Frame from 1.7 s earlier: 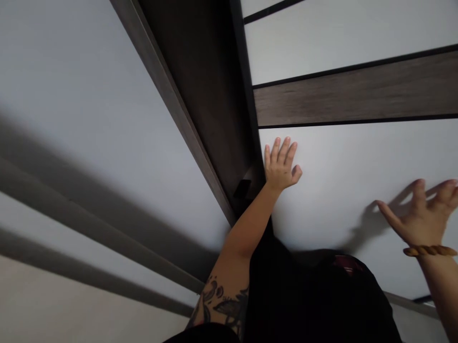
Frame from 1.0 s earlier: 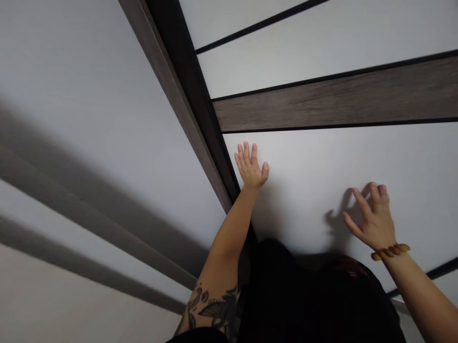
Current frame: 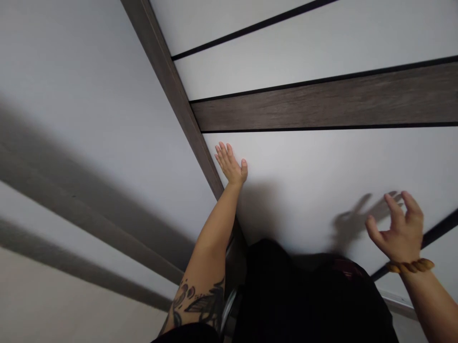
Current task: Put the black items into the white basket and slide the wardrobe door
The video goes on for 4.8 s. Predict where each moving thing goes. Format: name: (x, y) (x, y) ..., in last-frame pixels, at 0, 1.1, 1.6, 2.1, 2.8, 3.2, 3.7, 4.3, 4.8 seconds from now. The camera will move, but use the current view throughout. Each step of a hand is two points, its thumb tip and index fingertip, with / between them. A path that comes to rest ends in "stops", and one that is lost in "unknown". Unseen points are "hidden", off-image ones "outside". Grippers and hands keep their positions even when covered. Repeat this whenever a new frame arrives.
white sliding wardrobe door with wood stripe: (336, 139) (337, 140) (333, 136) (333, 136) (331, 134) (328, 138) (323, 137) (309, 139) (333, 135)
left hand: (245, 158)/(228, 144) (247, 167)/(230, 153) (251, 178)/(221, 150) (256, 169)/(235, 133) (271, 169)/(248, 145) (245, 168)/(218, 150) (243, 167)/(218, 157) (255, 174)/(238, 161) (257, 199)/(254, 185)
right hand: (365, 214)/(389, 196) (349, 221)/(362, 201) (381, 203)/(443, 164) (379, 189)/(412, 147) (338, 190)/(364, 161) (353, 193)/(380, 165) (358, 202)/(400, 171) (249, 199)/(251, 181) (260, 191)/(268, 177)

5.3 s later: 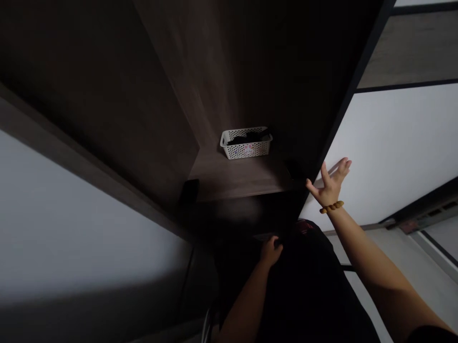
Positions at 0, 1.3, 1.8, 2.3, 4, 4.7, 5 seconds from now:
white sliding wardrobe door with wood stripe: (408, 114) (420, 138) stops
white perforated plastic basket: (246, 145) (246, 145) (243, 130) (248, 140) (252, 171) (259, 170) (257, 167)
left hand: (280, 247)/(280, 241) (240, 162)/(236, 153) (231, 144)/(226, 144) (232, 157)/(225, 156) (234, 184)/(229, 184) (235, 184)/(229, 184) (235, 184)/(227, 177)
right hand: (306, 180)/(319, 161) (268, 162)/(270, 148) (258, 141)/(261, 140) (264, 152)/(268, 152) unknown

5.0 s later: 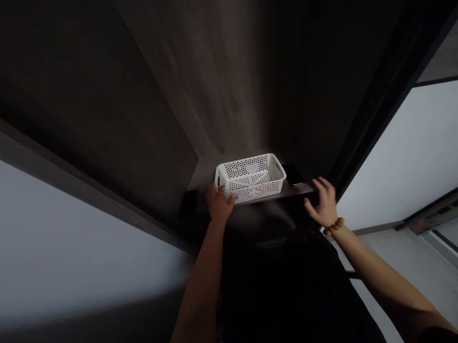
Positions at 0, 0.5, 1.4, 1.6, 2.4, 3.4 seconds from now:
white sliding wardrobe door with wood stripe: (415, 138) outside outside outside (438, 105) (356, 112)
white perforated plastic basket: (250, 179) (265, 190) (265, 190) (265, 190) (265, 190) hidden
left hand: (232, 194)/(224, 188) (306, 270)/(307, 261) (293, 268)/(294, 270) (296, 269)/(299, 271) (303, 212)/(295, 187) (288, 208)/(266, 193)
right hand: (307, 198)/(314, 178) (337, 179)/(368, 158) (306, 203)/(322, 178) (301, 209)/(310, 184) (314, 241)/(310, 217) (368, 217)/(378, 193)

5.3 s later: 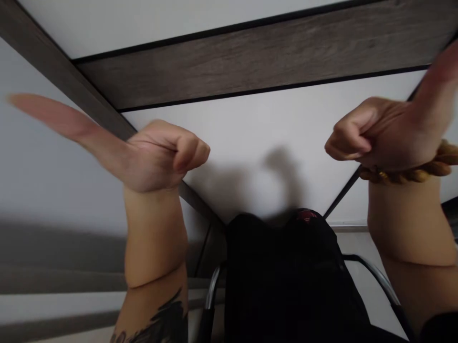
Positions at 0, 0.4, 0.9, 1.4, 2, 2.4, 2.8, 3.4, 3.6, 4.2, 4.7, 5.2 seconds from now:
white sliding wardrobe door with wood stripe: (276, 100) (267, 104) (272, 106) (285, 106) (269, 110) (248, 113) (242, 112) (268, 112) (273, 113) (293, 114) (321, 116) (320, 132)
right hand: (441, 58)/(354, 148) (300, 162)/(303, 133) (299, 161)/(302, 132) (306, 160)/(314, 135) (247, 182)/(241, 158) (222, 193)/(208, 174) (215, 190)/(209, 172) (231, 183)/(230, 170) (234, 178)/(234, 163) (245, 178)/(249, 164) (265, 198)/(265, 182) (270, 204)/(272, 202)

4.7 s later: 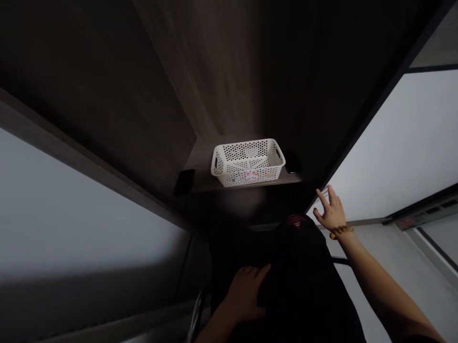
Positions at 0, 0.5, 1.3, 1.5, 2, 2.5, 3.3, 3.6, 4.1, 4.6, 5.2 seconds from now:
white sliding wardrobe door with wood stripe: (422, 114) (411, 133) stops
white perforated plastic basket: (248, 163) (248, 163) (248, 163) (248, 163) (248, 152) (241, 141) (238, 130) stops
black folded umbrella: hidden (278, 236) (253, 156) (250, 157) (248, 153) (245, 143) (242, 130) (242, 129) (242, 127) stops
left hand: (264, 320)/(270, 267) (250, 245)/(257, 219) (241, 159)/(240, 151) (240, 162)/(229, 152) (239, 161)/(225, 153) (234, 145)/(223, 143) (230, 132)/(223, 129) (230, 130)/(223, 127) (230, 128)/(224, 127) (227, 126)/(221, 123) (246, 167)/(239, 158)
right hand: (314, 208)/(316, 189) (312, 213)/(311, 211) (302, 219)/(300, 213) (292, 201)/(289, 192) (256, 154)/(263, 142) (252, 143)/(258, 132) (248, 129)/(252, 121) (247, 127)/(252, 120) (245, 125)/(253, 119) (246, 126)/(252, 119) (244, 125)/(249, 115)

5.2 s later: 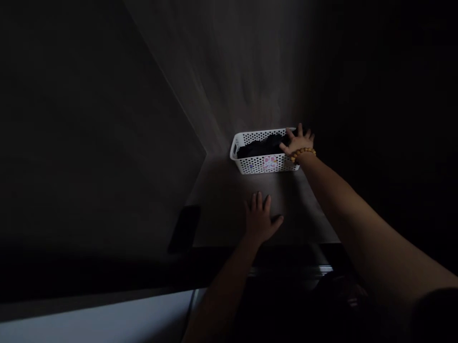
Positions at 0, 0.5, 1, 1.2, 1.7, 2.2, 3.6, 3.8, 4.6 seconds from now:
left hand: (283, 219)/(270, 199) (285, 231)/(268, 209) (300, 304)/(283, 264) (302, 318)/(283, 272) unknown
right hand: (277, 146)/(284, 130) (291, 250)/(289, 223) outside outside unknown

